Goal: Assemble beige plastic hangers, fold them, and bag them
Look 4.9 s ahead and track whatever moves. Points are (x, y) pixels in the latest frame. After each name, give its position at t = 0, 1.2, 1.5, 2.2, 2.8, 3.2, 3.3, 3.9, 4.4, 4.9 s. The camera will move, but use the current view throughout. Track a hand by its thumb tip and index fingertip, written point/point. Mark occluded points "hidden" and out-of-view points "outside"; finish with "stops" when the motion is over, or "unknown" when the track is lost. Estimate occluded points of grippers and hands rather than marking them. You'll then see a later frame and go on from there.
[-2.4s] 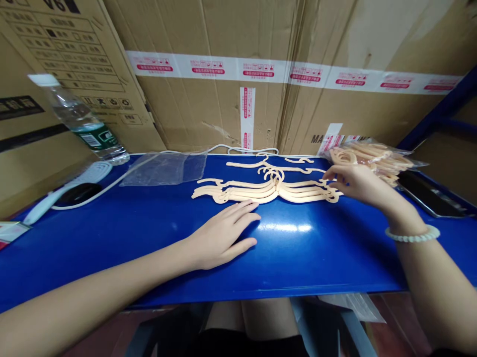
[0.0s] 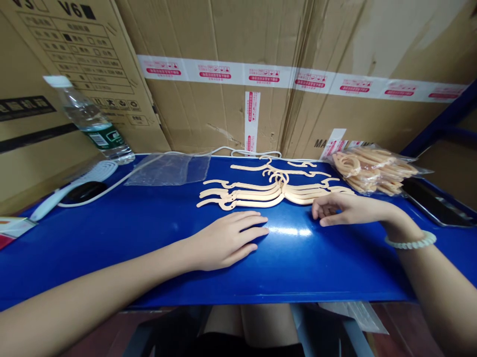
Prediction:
beige folding plastic hanger: (269, 168) (269, 168) (269, 168) (269, 168) (269, 168) (269, 168) (269, 168) (270, 166) (274, 150) (280, 172)
small beige hanger end piece: (302, 164) (302, 164) (302, 164) (302, 164) (302, 163) (281, 167) (266, 181) (206, 184) (193, 171) (195, 170)
left hand: (256, 247)/(270, 233) (256, 247)/(270, 234) (256, 246)/(269, 234) (258, 246)/(269, 235) (258, 237)/(269, 232) (255, 216)/(262, 208) (256, 215)/(260, 203) (237, 187)/(229, 192) (223, 176)/(223, 175) (222, 175)/(215, 178)
right hand: (318, 226)/(316, 222) (317, 225)/(316, 223) (317, 205)/(316, 204) (317, 166)/(316, 165) (315, 163)/(316, 167) (299, 170)/(301, 179) (284, 184)/(287, 194) (295, 169)/(289, 169) (304, 160)/(305, 160) (310, 186)/(307, 185)

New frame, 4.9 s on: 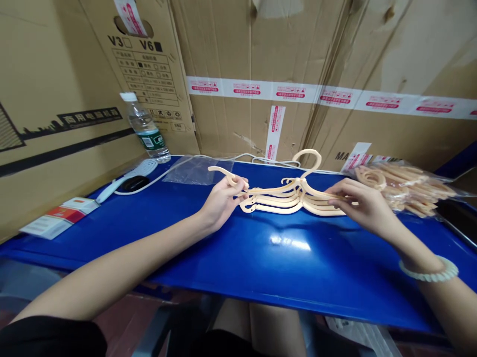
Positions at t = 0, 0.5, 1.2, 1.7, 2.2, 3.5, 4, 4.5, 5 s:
beige folding plastic hanger: (300, 182) (310, 185) (305, 191) (304, 187) (310, 168) (291, 196) (287, 187) stops
beige folding plastic hanger: (302, 205) (302, 205) (302, 205) (302, 205) (302, 205) (291, 191) (287, 184) stops
beige folding plastic hanger: (301, 199) (301, 199) (301, 199) (301, 199) (301, 199) (291, 187) (287, 180) stops
beige folding plastic hanger: (300, 193) (300, 193) (300, 193) (300, 193) (300, 193) (290, 183) (287, 176) stops
small beige hanger end piece: (228, 175) (234, 179) (234, 181) (230, 180) (232, 176) (233, 189) (235, 181) stops
left hand: (247, 181)/(241, 183) (248, 187)/(244, 190) (248, 195)/(242, 194) (248, 193)/(240, 192) (258, 201)/(259, 196) (269, 235)/(272, 209) (265, 220)/(270, 197) (265, 220)/(271, 200) (264, 218)/(270, 208)
right hand: (330, 199)/(326, 197) (333, 199)/(332, 198) (329, 201)/(329, 201) (328, 203)/(328, 201) (334, 197)/(334, 192) (321, 206)/(325, 205) (322, 197)/(317, 198) (324, 202)/(318, 196) (321, 219)/(319, 218)

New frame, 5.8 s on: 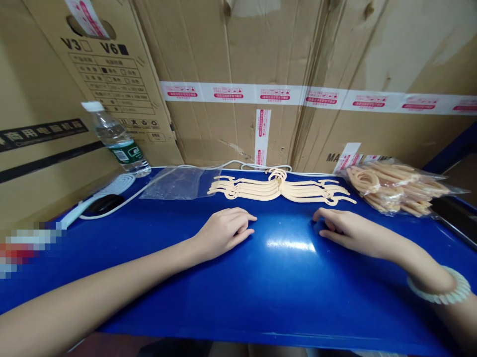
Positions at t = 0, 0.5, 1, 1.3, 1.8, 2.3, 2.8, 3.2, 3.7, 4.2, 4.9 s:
beige folding plastic hanger: (280, 192) (280, 192) (280, 192) (281, 195) (287, 195) (288, 194) (288, 194) (287, 195) (288, 194) (288, 194) (296, 186)
small beige hanger end piece: (222, 190) (222, 190) (222, 190) (222, 194) (228, 196) (228, 197) (228, 197) (228, 197) (228, 197) (229, 197) (234, 200)
left hand: (252, 229)/(240, 236) (249, 227)/(253, 224) (251, 229)/(260, 223) (251, 230)/(260, 224) (250, 230)/(259, 225) (251, 230)/(258, 225) (250, 229)/(258, 225) (250, 229)/(258, 225) (252, 233)/(261, 230) (254, 237)/(263, 236) (250, 229)/(260, 222)
right hand: (319, 229)/(315, 225) (316, 224)/(312, 221) (296, 207)/(300, 184) (297, 205)/(298, 185) (303, 202)/(303, 184) (321, 195)/(320, 178) (329, 205)/(321, 194) (329, 206)/(320, 198) (327, 207)/(321, 204) (325, 208)/(322, 208) (327, 205)/(332, 206)

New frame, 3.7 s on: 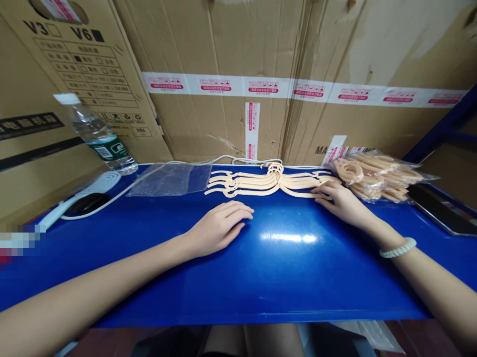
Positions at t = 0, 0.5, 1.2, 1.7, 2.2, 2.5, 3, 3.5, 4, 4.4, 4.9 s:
beige folding plastic hanger: (279, 185) (279, 186) (285, 177) (290, 169) (277, 177) (272, 184) (274, 184) (273, 183) (273, 183) (275, 227) (261, 232)
small beige hanger end piece: (219, 190) (220, 190) (224, 192) (222, 179) (251, 187) (247, 198) hidden hidden hidden hidden hidden
left hand: (243, 223)/(253, 220) (245, 227)/(255, 226) (242, 220)/(251, 213) (234, 199)/(233, 178) (239, 212)/(244, 186) (237, 206)/(244, 192) (236, 206)/(244, 194) (236, 205)/(244, 193) (237, 203)/(242, 190) (245, 203)/(245, 187) (248, 205)/(237, 200)
right hand: (316, 197)/(311, 194) (314, 198)/(311, 198) (315, 194)/(320, 196) (321, 191)/(320, 188) (315, 200)/(312, 198) (313, 202)/(302, 199) (325, 196)/(311, 194) (320, 194)/(315, 192) (315, 193)/(312, 184) (305, 198)/(309, 187) (291, 232)/(276, 220)

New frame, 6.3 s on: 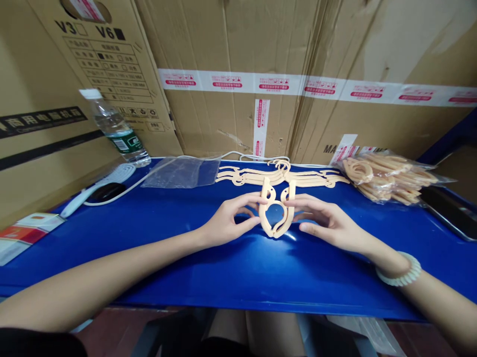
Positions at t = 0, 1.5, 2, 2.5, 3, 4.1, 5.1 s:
beige folding plastic hanger: (277, 215) (273, 223) (272, 224) (268, 213) stops
left hand: (261, 218)/(269, 203) (259, 224)/(270, 207) (260, 229)/(267, 220) (258, 225)/(265, 211) (256, 224)/(263, 212) (252, 220)/(261, 208) (255, 230)/(268, 212)
right hand: (300, 226)/(283, 204) (286, 234)/(274, 204) (294, 229)/(279, 222) (292, 233)/(277, 212) (291, 240)/(276, 211) (304, 224)/(287, 219) (318, 200)/(312, 203)

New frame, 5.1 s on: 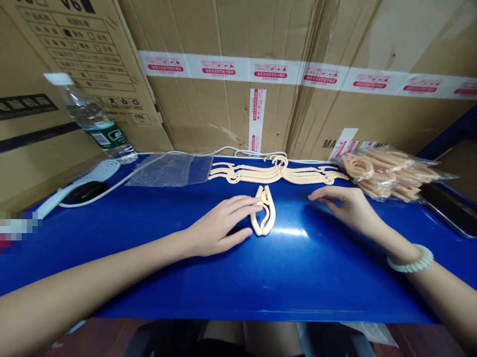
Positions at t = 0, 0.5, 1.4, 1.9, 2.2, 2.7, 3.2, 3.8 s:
beige folding plastic hanger: (282, 177) (282, 177) (283, 177) (287, 175) (301, 159) (290, 165) (273, 173) (271, 170)
left hand: (250, 232)/(265, 212) (253, 249)/(271, 226) (245, 207)/(254, 202) (241, 201)/(248, 196) (239, 194)/(244, 191) (239, 196)/(231, 166) (242, 197)/(245, 189) (243, 196)/(246, 187)
right hand: (318, 198)/(311, 202) (323, 192)/(320, 197) (321, 193)/(314, 180) (321, 192)/(323, 193) (328, 185)/(335, 186) (324, 192)/(323, 187) (323, 193)/(312, 190) (324, 190)/(319, 172)

